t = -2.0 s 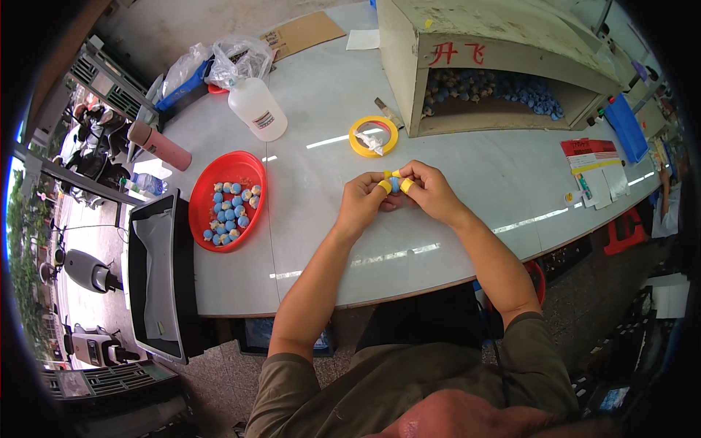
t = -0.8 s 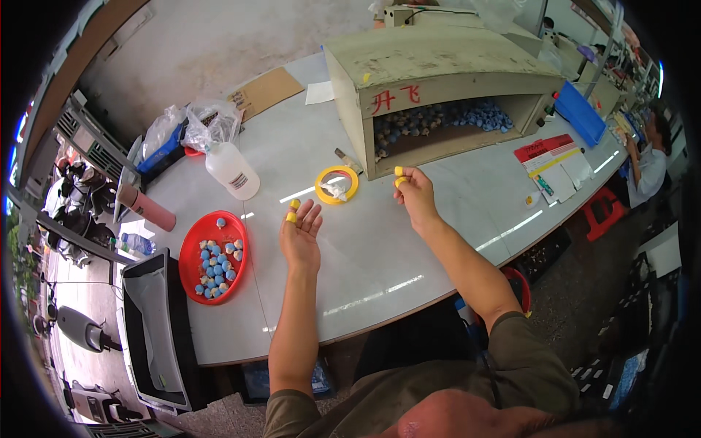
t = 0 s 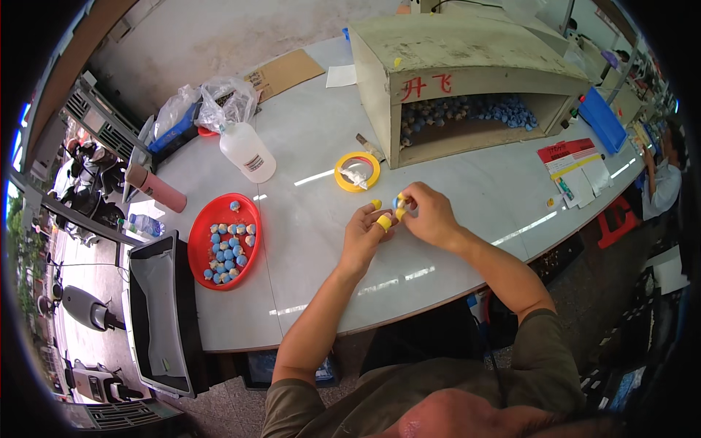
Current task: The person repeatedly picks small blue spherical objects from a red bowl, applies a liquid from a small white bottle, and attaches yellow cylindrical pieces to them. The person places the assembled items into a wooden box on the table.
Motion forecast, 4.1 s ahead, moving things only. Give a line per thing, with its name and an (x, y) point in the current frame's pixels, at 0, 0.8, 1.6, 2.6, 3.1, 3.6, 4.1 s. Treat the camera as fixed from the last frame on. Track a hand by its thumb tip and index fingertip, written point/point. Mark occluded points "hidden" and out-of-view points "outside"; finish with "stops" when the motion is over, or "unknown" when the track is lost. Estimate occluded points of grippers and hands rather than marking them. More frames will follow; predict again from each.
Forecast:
small blue doll head: (399, 205) (403, 238) (405, 246) stops
small white glue bottle: (554, 203) (553, 200) (443, 249) (432, 258) (431, 260) (432, 258) (443, 255)
left hand: (384, 216)/(383, 207) (403, 239)/(403, 232) (406, 251)/(408, 240) stops
right hand: (404, 211)/(407, 198) (544, 201)/(560, 198) (429, 252)/(433, 238) (419, 259)/(426, 247) (418, 265)/(424, 251) (420, 261)/(425, 249) (428, 257)/(435, 244)

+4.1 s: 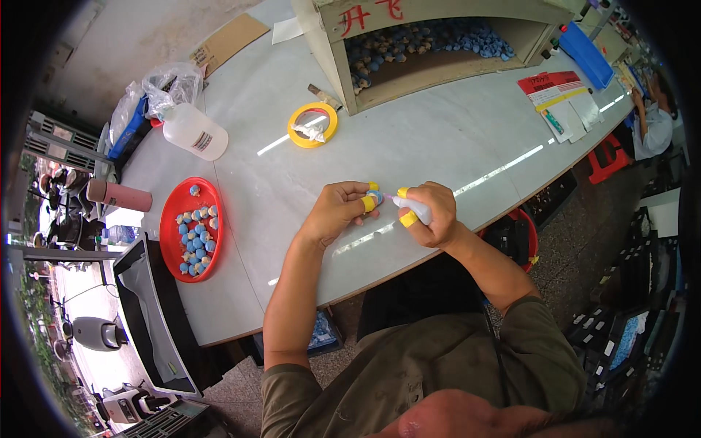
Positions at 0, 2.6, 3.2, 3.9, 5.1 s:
small blue doll head: (373, 198) (362, 178) (367, 179) (348, 165) (359, 165)
small white glue bottle: (415, 208) hidden hidden (536, 143) (536, 143)
left hand: (374, 200)/(377, 191) (360, 183)/(361, 174) (367, 182)/(366, 173) (351, 166)/(343, 162) (348, 169)/(350, 158)
right hand: (402, 210)/(407, 194) (461, 68)/(454, 58) (476, 67)/(478, 62) (348, 150)/(351, 155) (366, 159)/(361, 153)

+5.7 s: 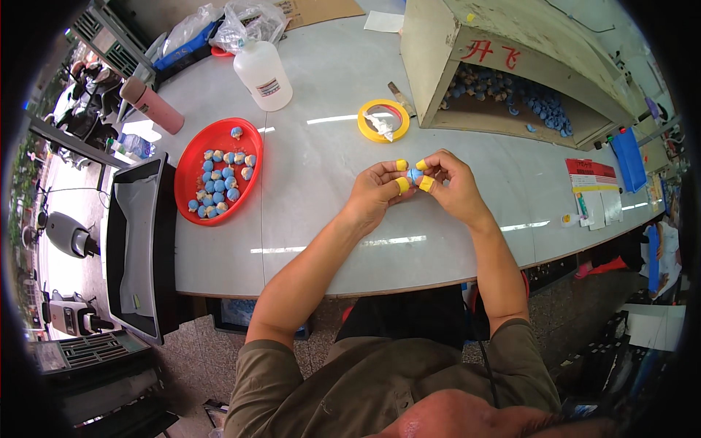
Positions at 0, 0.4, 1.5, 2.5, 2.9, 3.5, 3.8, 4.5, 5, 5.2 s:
small blue plastic cap piece: (417, 175) (417, 174) hidden hidden hidden hidden (409, 175) (410, 180) stops
right hand: (419, 179)/(422, 169) (423, 181)/(423, 169) (407, 177)/(410, 174) (411, 173)/(414, 181) (413, 173)/(417, 183) (414, 173)/(418, 184) (418, 167)/(416, 172) (417, 180)/(412, 175) (415, 187)/(411, 182) (414, 187)/(410, 182)

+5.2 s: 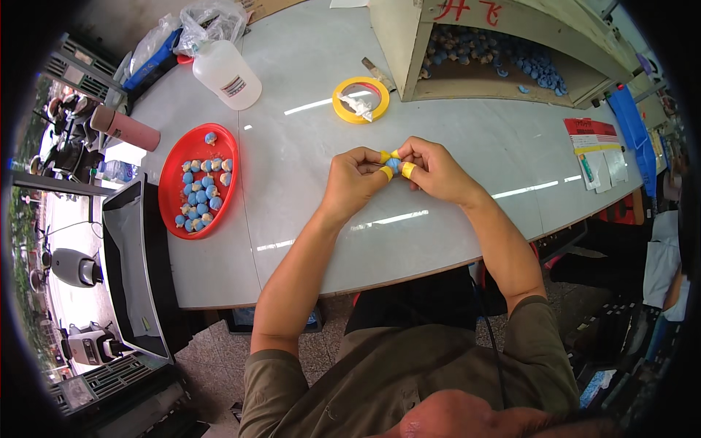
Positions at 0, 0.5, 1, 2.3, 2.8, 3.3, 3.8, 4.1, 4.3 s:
small blue doll head: (392, 165) (392, 164) (392, 160) (391, 162) (390, 160) (391, 155) (302, 126) (207, 179) (208, 184)
small blue plastic cap piece: (394, 165) (394, 164) (394, 160) (393, 162) (393, 160) (393, 155) (303, 126) (207, 179) (208, 184)
left hand: (387, 170)/(386, 160) (388, 168)/(386, 159) (386, 165)/(386, 157) (386, 166)/(386, 160) (385, 163)/(385, 158) (384, 154)/(385, 150) (305, 123)/(298, 120) (214, 180)/(198, 174) (217, 177)/(193, 169)
right hand: (403, 168)/(398, 162) (403, 167)/(398, 161) (403, 164)/(397, 158) (402, 165)/(397, 161) (401, 164)/(395, 159) (400, 155)/(396, 155) (404, 144)/(401, 144) (458, 101)/(457, 96) (497, 88)/(502, 79)

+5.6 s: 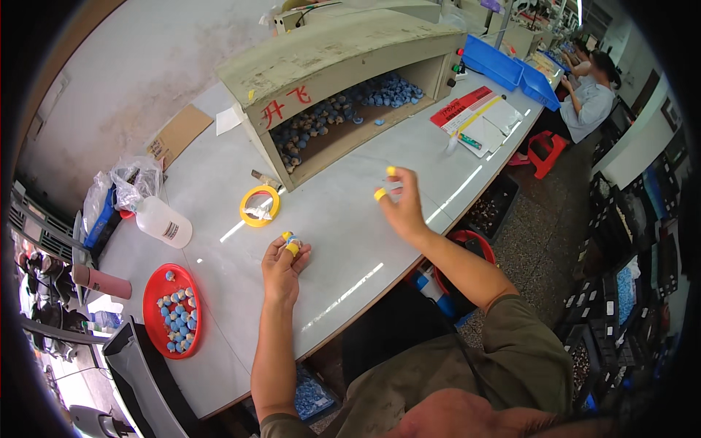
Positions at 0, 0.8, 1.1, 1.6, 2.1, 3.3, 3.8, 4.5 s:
small white glue bottle: (392, 188) (408, 153) (348, 226) (353, 246) (350, 252) (347, 255) (346, 255) (369, 213)
small blue doll head: (294, 242) (312, 254) (321, 251) (328, 255) (324, 254) (323, 253) (323, 254) (317, 251)
left hand: (292, 243)/(292, 237) (317, 253)/(315, 245) (323, 253)/(322, 245) (328, 255)/(331, 252) (323, 254)/(328, 250) (320, 253)/(325, 249) (322, 253)/(326, 250) (314, 251)/(319, 247)
right hand: (378, 192)/(392, 170) (400, 157)/(408, 149) (343, 235)/(339, 215) (341, 249)/(342, 238) (339, 256)/(341, 244) (339, 261)/(342, 248) (341, 260)/(340, 246) (366, 218)/(367, 205)

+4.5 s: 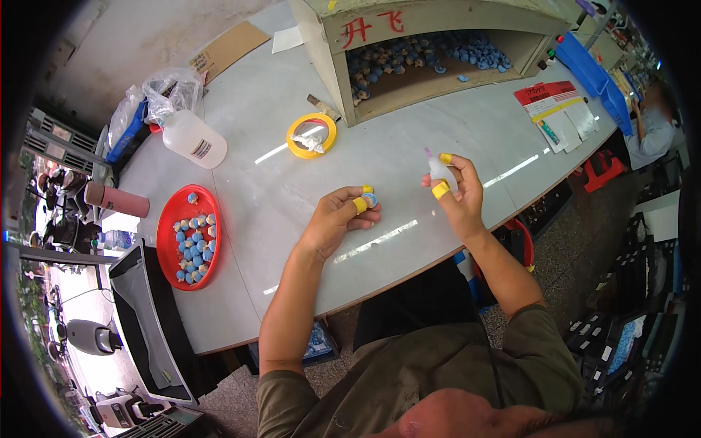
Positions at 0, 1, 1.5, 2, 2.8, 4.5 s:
small white glue bottle: (441, 174) (532, 147) stops
small blue doll head: (369, 199) (360, 199) (332, 186) (339, 177) (353, 174) (363, 182)
small blue plastic cap piece: (463, 78) (463, 78) (372, 118) (345, 171) (354, 169) (362, 180)
left hand: (366, 199)/(371, 195) (359, 198)/(359, 193) (336, 186)/(330, 180) (339, 179)/(334, 174) (343, 179)/(346, 172) (355, 184)/(359, 178)
right hand: (435, 179)/(439, 164) (474, 106)/(475, 97) (381, 123)/(373, 112) (353, 177)/(346, 164) (364, 170)/(356, 164) (374, 179)/(365, 171)

